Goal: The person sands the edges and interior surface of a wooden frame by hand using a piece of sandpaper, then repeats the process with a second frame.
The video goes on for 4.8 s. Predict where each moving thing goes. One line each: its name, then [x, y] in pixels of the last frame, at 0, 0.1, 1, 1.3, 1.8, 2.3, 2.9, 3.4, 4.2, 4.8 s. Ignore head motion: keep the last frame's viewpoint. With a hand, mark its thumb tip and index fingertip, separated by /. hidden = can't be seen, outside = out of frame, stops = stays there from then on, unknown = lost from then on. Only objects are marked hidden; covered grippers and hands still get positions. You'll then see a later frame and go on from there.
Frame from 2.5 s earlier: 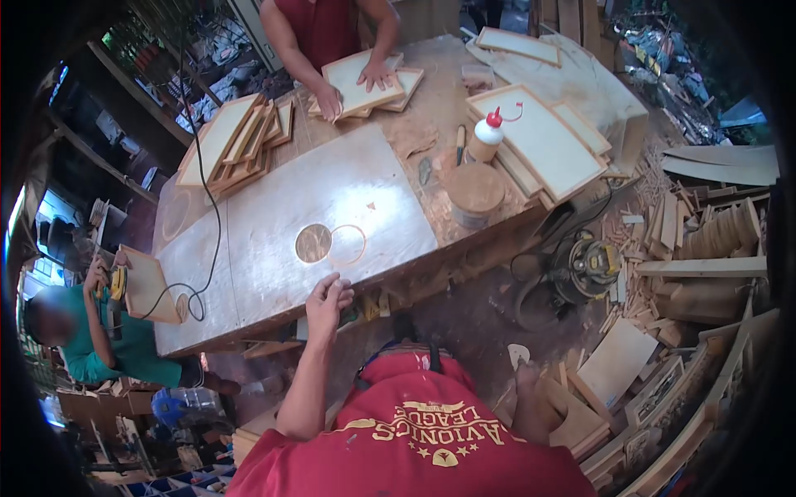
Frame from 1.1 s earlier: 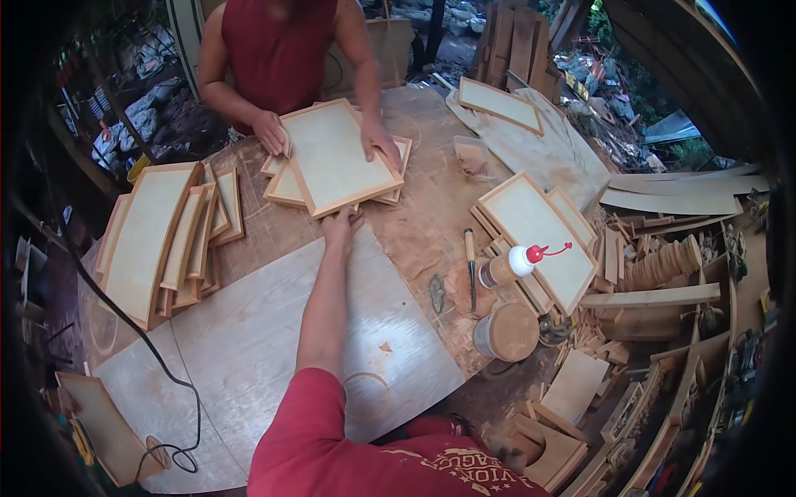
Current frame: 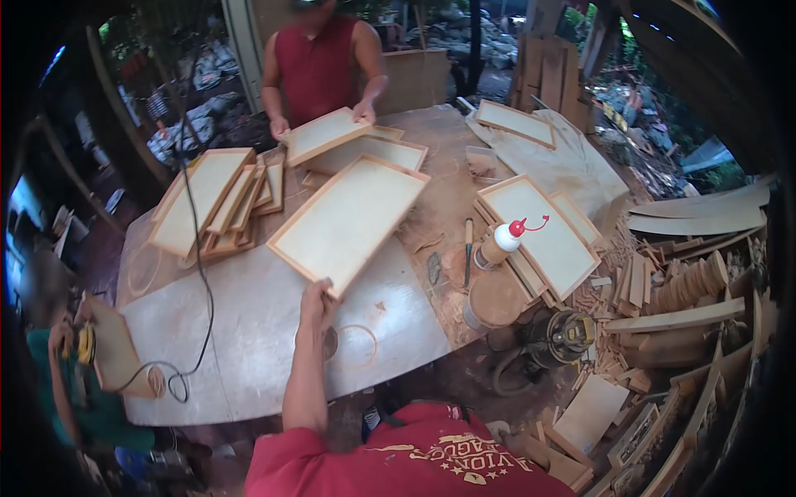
wooden frame with pale panel: [350, 224] [351, 266] [335, 367] [332, 364] [324, 359] [323, 361] [329, 365] [325, 361] [312, 361] [314, 360]
piece of sandpaper: hidden hidden [488, 409] [443, 376] [420, 355] [420, 359] [359, 383] [392, 380] [375, 384] [389, 386]
left hand: [326, 282]/[330, 276] [323, 331]/[326, 319] [274, 380]/[270, 377] [279, 378]/[273, 374] [277, 370]/[265, 359] stops
right hand: [504, 432]/[510, 434] [510, 423]/[515, 423] [492, 418]/[485, 403] [445, 399]/[443, 369] [425, 376]/[425, 345] [422, 375]/[424, 344] [375, 398]/[367, 373] [399, 393]/[390, 367] [382, 391]/[377, 376] [393, 400]/[389, 369]

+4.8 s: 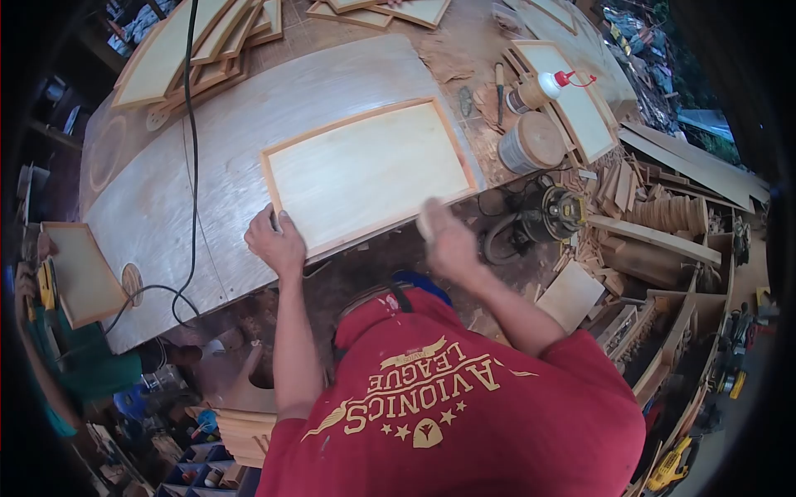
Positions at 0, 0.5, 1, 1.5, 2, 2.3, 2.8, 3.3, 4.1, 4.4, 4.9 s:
piece of sandpaper: [425, 225] [340, 254] [308, 267] [319, 263] [309, 278] [402, 234] [440, 218] [455, 213] [464, 203] [460, 204] [448, 211]
left hand: [283, 216]/[270, 206] [271, 195]/[258, 185] [274, 185]/[263, 175] stops
right hand: [429, 243]/[427, 203] [354, 267]/[332, 237] [325, 279]/[308, 249] [332, 278]/[312, 249] [339, 285]/[313, 254] [402, 260]/[390, 221] [456, 232]/[450, 199] [468, 229]/[461, 198] [473, 221]/[468, 189] [475, 223]/[472, 188] [458, 230]/[456, 193]

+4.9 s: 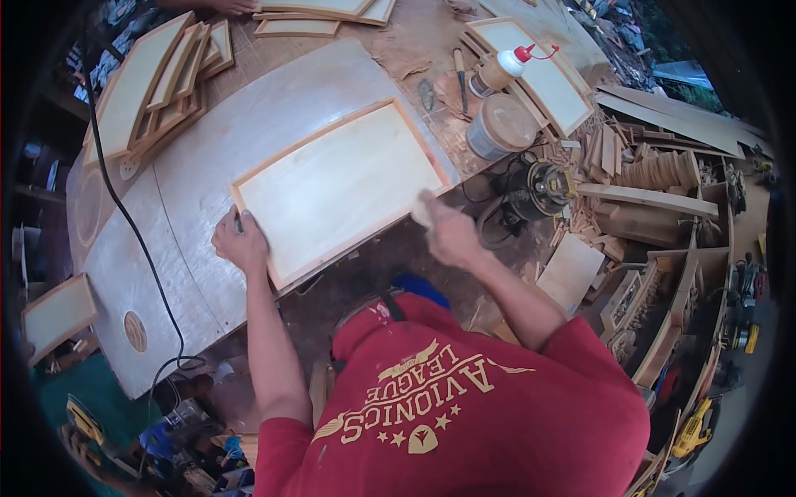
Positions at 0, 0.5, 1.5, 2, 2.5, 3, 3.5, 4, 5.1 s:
piece of sandpaper: [422, 212] [368, 249] [300, 291] [382, 241] [438, 209] [451, 202] [502, 295] [504, 284] [507, 240]
left hand: [246, 213]/[235, 207] [247, 213]/[236, 206] [247, 213]/[236, 206] [248, 214]/[236, 207] [247, 214]/[236, 207] [246, 214]/[234, 207] [247, 215]/[232, 208] [251, 219]/[234, 212] [328, 230]/[298, 226]
right hand: [435, 230]/[427, 193] [386, 259]/[375, 219] [319, 304]/[295, 267] [401, 252]/[385, 217] [452, 231]/[440, 194] [467, 220]/[456, 186] [509, 295]/[507, 288] [507, 287]/[505, 289] [510, 242]/[510, 241]

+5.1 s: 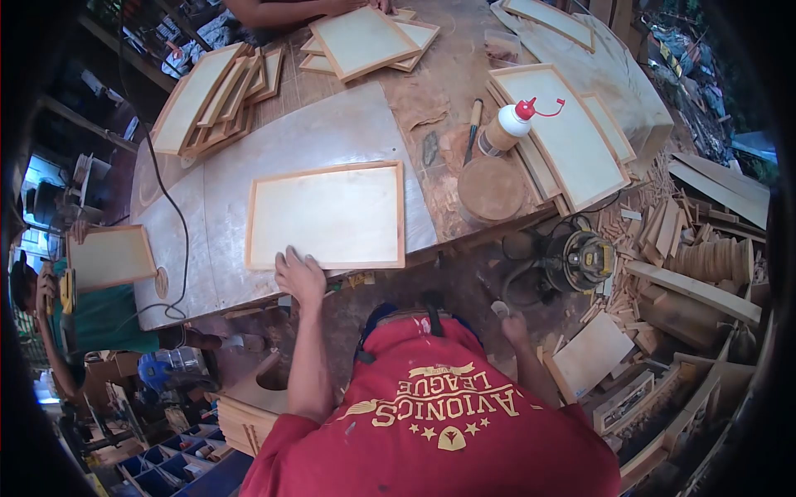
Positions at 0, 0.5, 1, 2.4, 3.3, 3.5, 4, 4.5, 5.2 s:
wooden frame with pale panel: [326, 217] [329, 190] stops
piece of sandpaper: [500, 309] [398, 273] [396, 245] [348, 269] [330, 287] [322, 286] [361, 269] [337, 281] [329, 282]
left hand: [309, 257]/[287, 248] [283, 198]/[280, 172] [299, 212]/[284, 195] [300, 211]/[296, 196] unknown
right hand: [501, 312]/[505, 311] [398, 284]/[396, 257] [405, 256]/[399, 229] [354, 281]/[345, 261] [341, 299]/[329, 273] [336, 298]/[323, 271] [370, 283]/[362, 250] [358, 288]/[349, 259] [348, 286]/[342, 261]

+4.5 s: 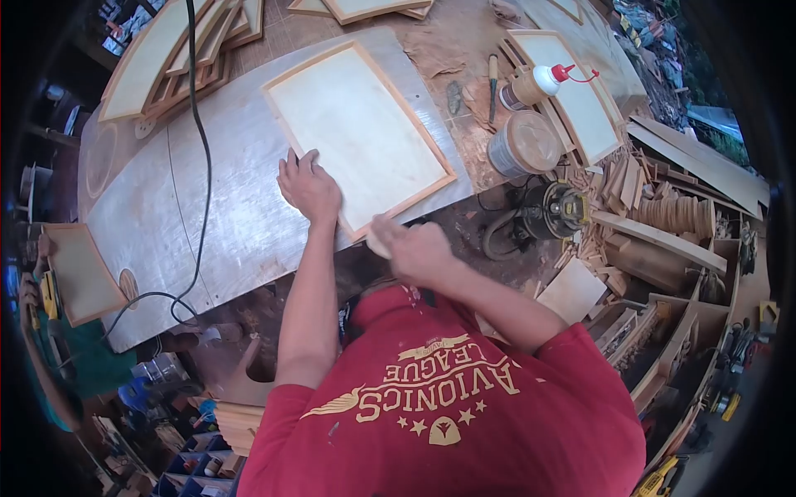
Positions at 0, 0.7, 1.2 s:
piece of sandpaper: [378, 245] [368, 247] [393, 231]
right hand: [405, 250]/[389, 217] [394, 249]/[381, 220] [418, 236]/[404, 211]

